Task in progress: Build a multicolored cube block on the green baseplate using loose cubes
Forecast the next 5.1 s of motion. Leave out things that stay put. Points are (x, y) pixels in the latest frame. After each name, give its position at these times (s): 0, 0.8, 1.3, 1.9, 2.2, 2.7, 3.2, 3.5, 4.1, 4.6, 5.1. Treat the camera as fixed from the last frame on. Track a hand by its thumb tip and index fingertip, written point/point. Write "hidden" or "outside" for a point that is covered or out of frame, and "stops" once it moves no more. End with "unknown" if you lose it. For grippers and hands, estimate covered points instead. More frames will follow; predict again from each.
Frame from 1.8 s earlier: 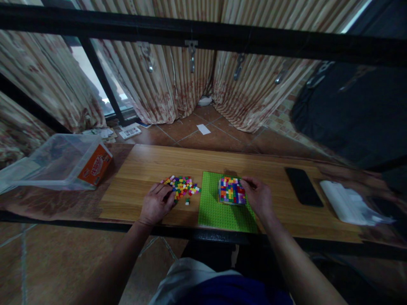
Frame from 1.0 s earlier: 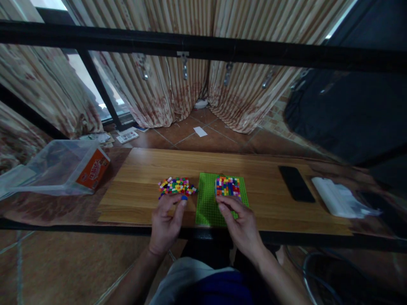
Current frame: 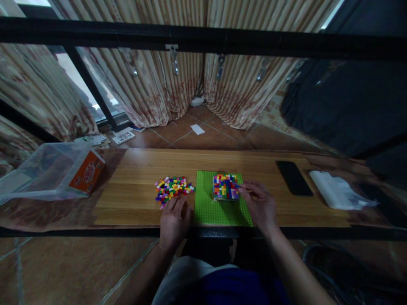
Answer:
blue toy brick: (239, 187) (231, 181) (232, 181) (231, 182) hidden hidden hidden hidden hidden hidden hidden
small pink cube: hidden hidden hidden hidden (202, 207) (211, 213) (225, 178) (225, 178) (226, 180) hidden hidden
mint green cube: hidden hidden hidden hidden hidden (207, 223) (203, 223) (201, 220) (199, 212) stops
left hand: (188, 205)/(189, 197) (187, 201)/(188, 196) (186, 200)/(187, 194) (183, 196)/(186, 194) (203, 207)/(202, 209) (212, 215)/(211, 216) (206, 217)/(206, 218) (202, 212)/(204, 215) (202, 213)/(201, 207) (201, 213)/(200, 207) (203, 212)/(202, 210)
right hand: (240, 189)/(239, 188) (232, 179)/(233, 179) (231, 179)/(234, 179) (240, 185)/(239, 183) (213, 209)/(205, 202) (214, 215)/(209, 213) (226, 180)/(226, 179) (226, 179)/(227, 178) (226, 179)/(226, 179) (210, 211)/(202, 206) (203, 216)/(197, 215)

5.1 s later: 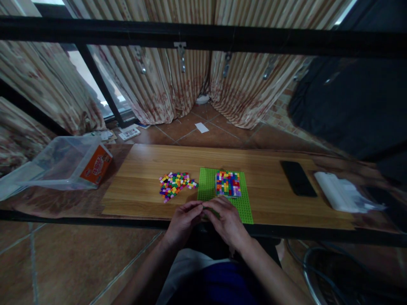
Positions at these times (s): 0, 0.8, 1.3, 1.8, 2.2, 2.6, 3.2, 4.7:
mint green cube: (203, 206) (222, 189) (227, 178) (227, 177) hidden hidden hidden hidden
pale pink cube: hidden hidden hidden hidden (196, 201) (198, 202) (203, 203) (228, 174)
left hand: (205, 207)/(204, 205) (204, 208)/(203, 203) (200, 210)/(201, 206) (203, 204)/(200, 207) (201, 200)/(201, 205) (200, 198)/(204, 200) (203, 200)/(208, 203) (192, 204)/(195, 201)
right hand: (204, 211)/(199, 209) (224, 191)/(220, 189) (228, 177)/(227, 177) (227, 176)/(227, 176) (230, 179)/(229, 177) (208, 204)/(202, 200) (207, 206)/(200, 203) (229, 173)/(228, 173)

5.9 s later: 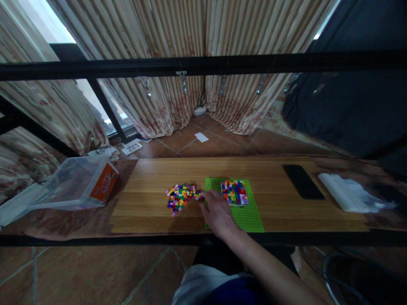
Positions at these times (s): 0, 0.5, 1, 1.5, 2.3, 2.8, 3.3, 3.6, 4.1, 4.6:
dark blue cube: hidden hidden hidden hidden hidden hidden (195, 205) (204, 215) (219, 231) (237, 215)
pale green cube: hidden hidden hidden hidden (197, 198) (200, 205) (203, 213) (206, 218) (218, 232) (231, 247)
right hand: (203, 203)/(198, 198) (194, 199)/(194, 192) (196, 198)/(194, 192) (200, 199)/(198, 194) (199, 202)/(193, 201) (197, 199)/(196, 193) (198, 207)/(196, 205) (208, 221)/(203, 214) (221, 233)/(217, 238) (238, 218)/(232, 215)

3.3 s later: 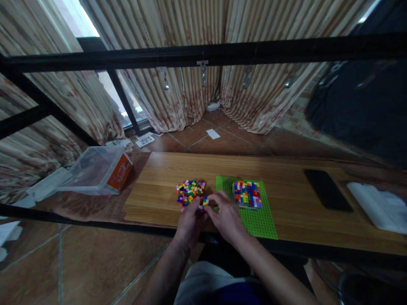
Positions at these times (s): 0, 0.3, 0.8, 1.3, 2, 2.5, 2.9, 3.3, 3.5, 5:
dark blue cube: (205, 202) (213, 213) (228, 231) (249, 217) (239, 183) (239, 182) (240, 182) hidden hidden hidden
pale green cube: (212, 211) (215, 216) (227, 232) (240, 248) (245, 272) (245, 271) (244, 269) (229, 231) (229, 226) (238, 184)
left hand: (203, 199)/(204, 200) (218, 217)/(218, 217) (233, 238)/(229, 241) (243, 249)/(238, 253) (246, 271)/(240, 274) (247, 271)/(243, 274) (247, 272)/(243, 272) (233, 236)/(229, 230) (233, 228)/(226, 219) (233, 239)/(229, 241)
right hand: (207, 204)/(205, 201) (216, 219)/(212, 212) (230, 233)/(225, 238) (250, 220)/(243, 216) (240, 185)/(238, 183) (240, 184)/(238, 184) (240, 184)/(238, 185) (248, 204)/(241, 201) (241, 221)/(233, 218) (240, 185)/(237, 185)

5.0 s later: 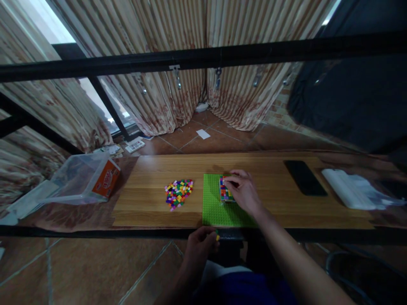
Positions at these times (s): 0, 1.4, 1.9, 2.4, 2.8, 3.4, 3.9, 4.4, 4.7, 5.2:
small toy cube: hidden (207, 215) (211, 212) (212, 213) (226, 187) (221, 181) (222, 181) hidden hidden hidden
yellow cube: (218, 238) (210, 219) (210, 219) (211, 219) (211, 219) (211, 221) (211, 219) (211, 220) (216, 222) (217, 223)
left hand: (219, 233)/(217, 235) (211, 219)/(207, 214) (215, 217)/(211, 212) (216, 215)/(211, 213) (213, 217)/(210, 215) (213, 220)/(209, 217) (213, 218)/(209, 216) (214, 219)/(210, 215) (219, 222)/(215, 218) (218, 221)/(217, 220)
right hand: (226, 181)/(223, 181) (223, 196)/(218, 196) (214, 213)/(209, 213) (215, 215)/(208, 215) (227, 187)/(225, 187) (224, 180)/(221, 180) (224, 182)/(220, 183) (226, 206)/(219, 202) (221, 222)/(215, 218) (218, 226)/(212, 220)

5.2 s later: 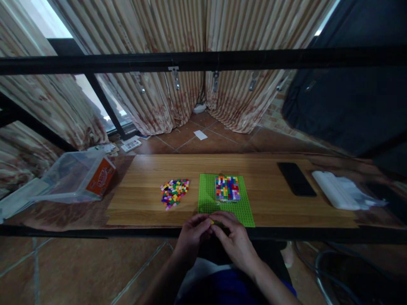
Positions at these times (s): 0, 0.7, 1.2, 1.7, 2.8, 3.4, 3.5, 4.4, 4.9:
yellow cube: (212, 222) (212, 222) (211, 223) (224, 193) (221, 180) hidden hidden hidden hidden
white cube: hidden (210, 235) (211, 236) (212, 240) (214, 249) (209, 232) (209, 225) (216, 220) (214, 222)
bunch of pink and white cubes: hidden hidden (210, 240) (211, 242) (212, 253) (206, 234) (206, 227) (209, 229) (211, 232)
left hand: (213, 220)/(211, 220) (215, 222)/(218, 233) (211, 219)/(217, 232) (216, 224)/(221, 232) (222, 238)/(224, 241) (200, 218)/(211, 221) (194, 212)/(208, 215) (212, 219)/(214, 220) (216, 221)/(214, 232)
right hand: (213, 225)/(206, 219) (215, 222)/(211, 223) (214, 227)/(208, 225) (226, 200)/(223, 199) (218, 183)/(221, 182) (232, 180)/(230, 180) (231, 190)/(228, 190) (217, 221)/(214, 219) (217, 223)/(211, 223)

